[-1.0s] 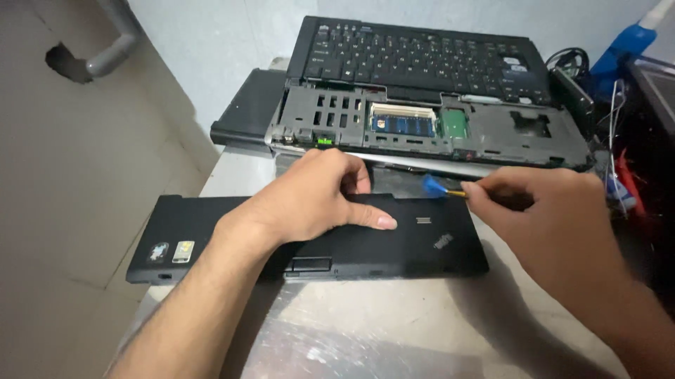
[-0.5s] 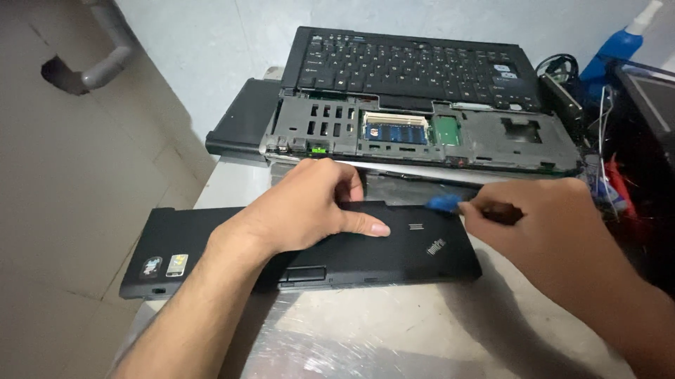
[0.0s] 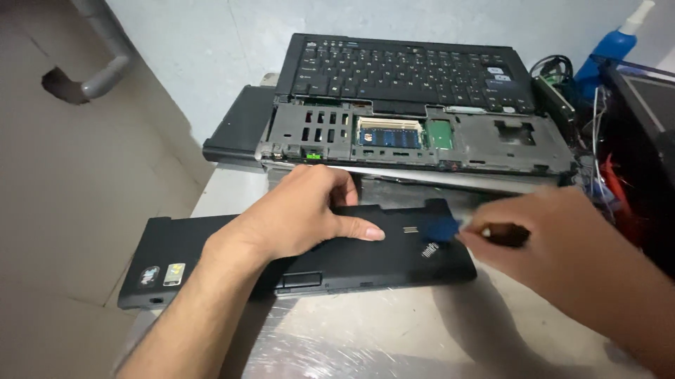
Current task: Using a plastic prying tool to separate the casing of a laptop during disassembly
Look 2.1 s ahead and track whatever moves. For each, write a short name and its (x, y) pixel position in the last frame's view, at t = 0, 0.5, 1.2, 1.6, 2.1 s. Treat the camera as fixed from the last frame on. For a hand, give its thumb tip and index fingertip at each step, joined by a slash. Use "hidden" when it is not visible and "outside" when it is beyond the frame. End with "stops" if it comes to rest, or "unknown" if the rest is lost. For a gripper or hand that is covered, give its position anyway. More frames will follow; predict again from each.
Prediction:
left hand: (381, 239)/(340, 214) (382, 239)/(337, 213) (379, 240)/(333, 213) (376, 225)/(335, 215) (365, 210)/(347, 221)
right hand: (464, 240)/(459, 249) (441, 242)/(454, 256) (443, 243)/(436, 253) (429, 236)/(417, 236) (407, 238)/(393, 228)

